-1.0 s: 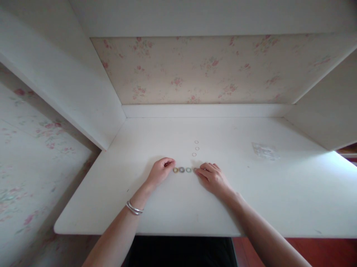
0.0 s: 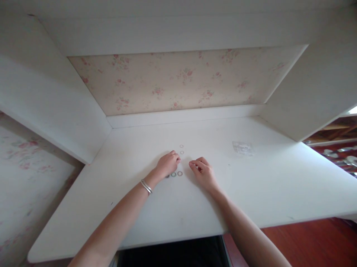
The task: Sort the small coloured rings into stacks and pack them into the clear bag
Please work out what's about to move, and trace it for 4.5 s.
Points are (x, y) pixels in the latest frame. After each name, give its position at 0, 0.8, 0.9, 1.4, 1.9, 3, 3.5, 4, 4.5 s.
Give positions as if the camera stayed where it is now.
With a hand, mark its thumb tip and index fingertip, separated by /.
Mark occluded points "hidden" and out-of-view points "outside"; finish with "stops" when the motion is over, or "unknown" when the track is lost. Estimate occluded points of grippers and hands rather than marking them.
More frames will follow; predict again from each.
small pink ring: (180, 159) (180, 167) (180, 168) (180, 173) (180, 173) hidden hidden hidden hidden
small pink ring: (182, 152) (182, 152) (182, 152) (182, 152) (183, 154) (178, 174) stops
small pink ring: (181, 146) (181, 146) (181, 146) (181, 146) (181, 146) (181, 146) (181, 146) (181, 148) (181, 155)
left hand: (180, 161)/(180, 162) (181, 175)/(182, 176) (181, 174)/(182, 176) (157, 168)/(158, 169) (154, 171)/(156, 172) (155, 173)/(158, 174) (165, 166)/(166, 167) (181, 148)/(181, 148) (177, 164)/(178, 166)
right hand: (192, 164)/(189, 165) (192, 164)/(189, 165) (191, 164)/(188, 165) (187, 163)/(184, 160) (182, 155)/(181, 157) (179, 175)/(177, 176) (192, 167)/(190, 167) stops

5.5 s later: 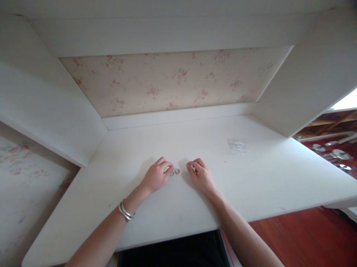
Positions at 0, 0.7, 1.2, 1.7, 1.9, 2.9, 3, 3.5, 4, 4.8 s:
clear plastic compartment box: (237, 145) (238, 146) (204, 140) (160, 152) (160, 154) (163, 158) (164, 158) stops
clear plastic lid: (237, 145) (219, 141) (202, 138) (159, 151) (159, 153) (162, 154) (164, 149) (195, 151) (200, 154) (196, 153)
left hand: (172, 167)/(174, 169) (147, 168)/(149, 169) (149, 168)/(150, 167) (163, 163)/(155, 149) (163, 161)/(155, 147) (164, 166)/(158, 151) (163, 166)/(158, 151) (163, 166)/(159, 151) (160, 165)/(157, 152) (144, 162)/(145, 168)
right hand: (189, 166)/(186, 166) (229, 142)/(237, 137) (198, 141)/(202, 133) (160, 155)/(163, 146) (159, 157)/(162, 150) (164, 151)/(166, 153) (171, 144)/(172, 148) (201, 148)/(200, 153) (207, 154)/(208, 159) (196, 157)/(196, 163)

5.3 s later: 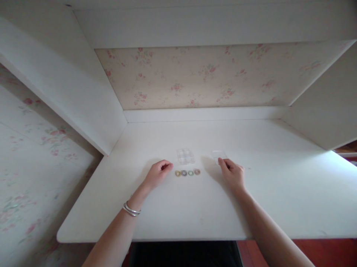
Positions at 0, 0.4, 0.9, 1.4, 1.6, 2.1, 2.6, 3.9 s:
small yellow ring: (178, 173) (178, 173) (179, 173) (176, 157) (182, 151) stops
left hand: (173, 166)/(173, 169) (180, 177)/(180, 175) (179, 174)/(180, 175) (178, 157)/(178, 157) (183, 151)/(183, 151) (168, 160)/(168, 159) (164, 162)/(165, 159) (175, 174)/(177, 176)
right hand: (220, 160)/(219, 165) (219, 160)/(218, 166) (218, 160)/(217, 166) (219, 161)/(217, 167) (219, 161)/(218, 167) (202, 169)/(199, 169) (178, 174)/(180, 178) (190, 152)/(188, 153)

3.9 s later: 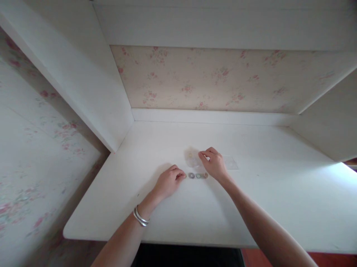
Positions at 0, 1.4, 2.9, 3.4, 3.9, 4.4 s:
left hand: (184, 176)/(186, 178) (187, 166)/(186, 168) (193, 155)/(192, 157) (188, 159)/(187, 162) (189, 168)/(189, 171) (188, 170)/(189, 172)
right hand: (200, 154)/(198, 156) (195, 175)/(192, 176) (196, 182)/(194, 184) (203, 173)/(200, 173) (197, 179)/(194, 178) (198, 174)/(195, 173)

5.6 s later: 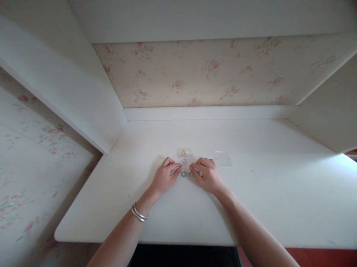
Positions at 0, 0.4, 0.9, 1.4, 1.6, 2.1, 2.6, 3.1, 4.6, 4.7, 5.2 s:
small blue ring: hidden hidden hidden hidden hidden (184, 176) (184, 176) (184, 176) (190, 159) (187, 164) (187, 164)
left hand: (181, 169)/(183, 167) (184, 159)/(185, 156) (177, 166)/(180, 164) (184, 178)/(186, 178) (184, 177)/(185, 179) (183, 165)/(184, 167) (183, 156)/(184, 156) (181, 169)/(184, 170) (183, 159)/(185, 159) (183, 161)/(184, 161) (183, 165)/(185, 166)
right hand: (192, 168)/(190, 169) (188, 179)/(187, 181) (188, 177)/(185, 178) (188, 162)/(186, 162) (192, 161)/(190, 161) (191, 172)/(189, 172) (187, 179)/(186, 181) (191, 168)/(189, 168) (195, 169)/(193, 170) (194, 171)/(193, 173) (193, 177)/(191, 178)

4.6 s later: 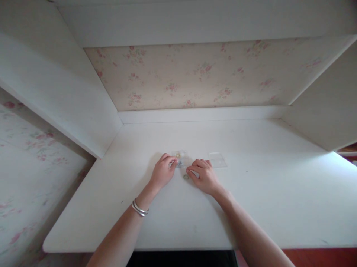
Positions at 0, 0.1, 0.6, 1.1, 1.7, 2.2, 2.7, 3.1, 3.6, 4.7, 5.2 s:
small green ring: (186, 177) (186, 177) (185, 178) (184, 179) (184, 160) stops
left hand: (177, 161)/(179, 162) (177, 164)/(178, 163) (177, 168)/(179, 168) (175, 174)/(178, 174) (183, 184)/(185, 184) (183, 183)/(184, 185) (182, 162)/(183, 163) (180, 158)/(180, 159) (172, 169)/(173, 170) (177, 176)/(179, 177) (179, 176)/(181, 177)
right hand: (189, 171)/(187, 172) (188, 174)/(187, 176) (187, 180)/(185, 181) (186, 181)/(184, 183) (187, 160)/(184, 161) (193, 162)/(190, 162) (187, 182)/(188, 185) (187, 185)/(189, 188) (186, 182)/(185, 186) (186, 161)/(184, 161) (198, 168)/(196, 169)

